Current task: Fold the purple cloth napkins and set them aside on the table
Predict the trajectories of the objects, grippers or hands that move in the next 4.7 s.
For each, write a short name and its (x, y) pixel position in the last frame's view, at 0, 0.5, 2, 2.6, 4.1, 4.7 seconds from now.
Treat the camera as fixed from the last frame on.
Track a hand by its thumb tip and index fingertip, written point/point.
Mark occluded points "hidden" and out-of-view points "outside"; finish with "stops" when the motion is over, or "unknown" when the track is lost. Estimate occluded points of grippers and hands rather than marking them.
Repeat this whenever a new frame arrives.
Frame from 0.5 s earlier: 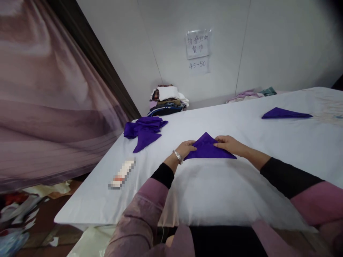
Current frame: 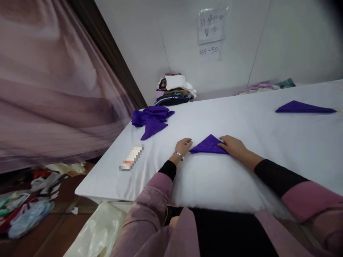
left hand: (192, 143)/(193, 141) (192, 152)/(193, 150) (191, 150)/(193, 149) (190, 150)/(193, 151) (190, 150)/(193, 150) (187, 155)/(190, 153)

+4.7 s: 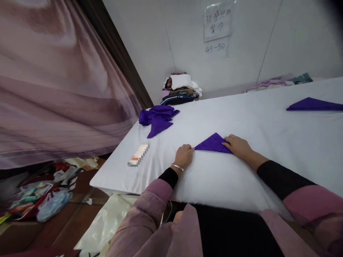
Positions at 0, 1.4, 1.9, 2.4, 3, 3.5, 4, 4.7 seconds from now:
left hand: (191, 153)/(194, 151) (215, 146)/(216, 137) (213, 148)/(216, 138) (215, 146)/(215, 137) (211, 149)/(217, 141) (213, 147)/(215, 137) (206, 150)/(201, 138) (227, 157)/(220, 140)
right hand: (223, 142)/(223, 142) (232, 144)/(231, 136) (210, 149)/(208, 134) (225, 158)/(223, 140) (207, 147)/(205, 132) (212, 154)/(211, 136) (213, 155)/(212, 140) (215, 154)/(211, 140)

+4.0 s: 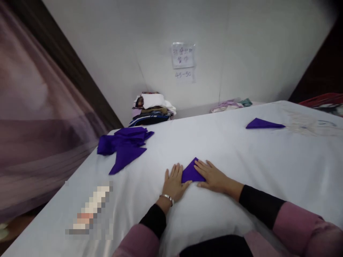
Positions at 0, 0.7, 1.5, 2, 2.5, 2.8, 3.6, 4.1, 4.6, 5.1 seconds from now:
left hand: (190, 181)/(183, 166) (213, 188)/(202, 167) (207, 178)/(199, 163) (207, 176)/(198, 163) unknown
right hand: (198, 187)/(194, 166) (200, 185)/(194, 167) (199, 185)/(193, 166) (203, 186)/(198, 167) (233, 195)/(225, 174) (215, 190)/(209, 168) (221, 195)/(213, 175) (187, 181)/(185, 159) (189, 180)/(186, 162) (189, 176)/(185, 163)

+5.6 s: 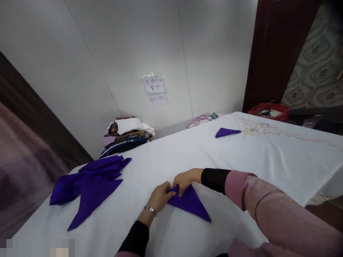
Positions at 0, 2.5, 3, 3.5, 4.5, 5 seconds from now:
purple cloth napkin: (186, 199) (229, 135) (224, 136) stops
right hand: (181, 198)/(176, 194) (235, 136)/(240, 134) (230, 141)/(234, 137) (229, 143)/(232, 137) (181, 222)/(169, 214) (182, 222)/(169, 215)

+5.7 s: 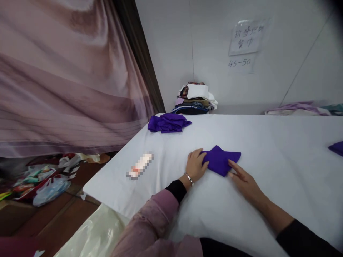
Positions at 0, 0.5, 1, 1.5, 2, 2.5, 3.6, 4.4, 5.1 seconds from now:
purple cloth napkin: (220, 160) (218, 160) (225, 166) (228, 172) (226, 168) (212, 171) (211, 173) (211, 172) (225, 166)
left hand: (207, 162)/(207, 154) (199, 159)/(202, 157) (223, 190)/(222, 188) (205, 168)/(198, 153) (194, 159)/(195, 151) (189, 163)/(191, 161) (202, 165)/(196, 167) (203, 167)/(201, 170) (187, 157)/(186, 156)
right hand: (230, 172)/(229, 159) (231, 172)/(234, 158) (241, 164)/(239, 157) (241, 179)/(240, 177) unknown

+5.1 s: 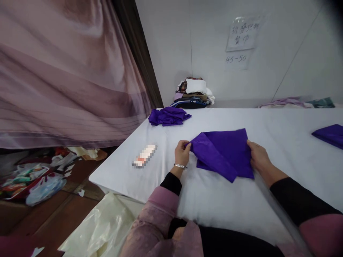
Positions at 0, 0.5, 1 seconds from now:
left hand: (190, 144)/(189, 143) (171, 134)/(172, 131) (181, 124)/(182, 126)

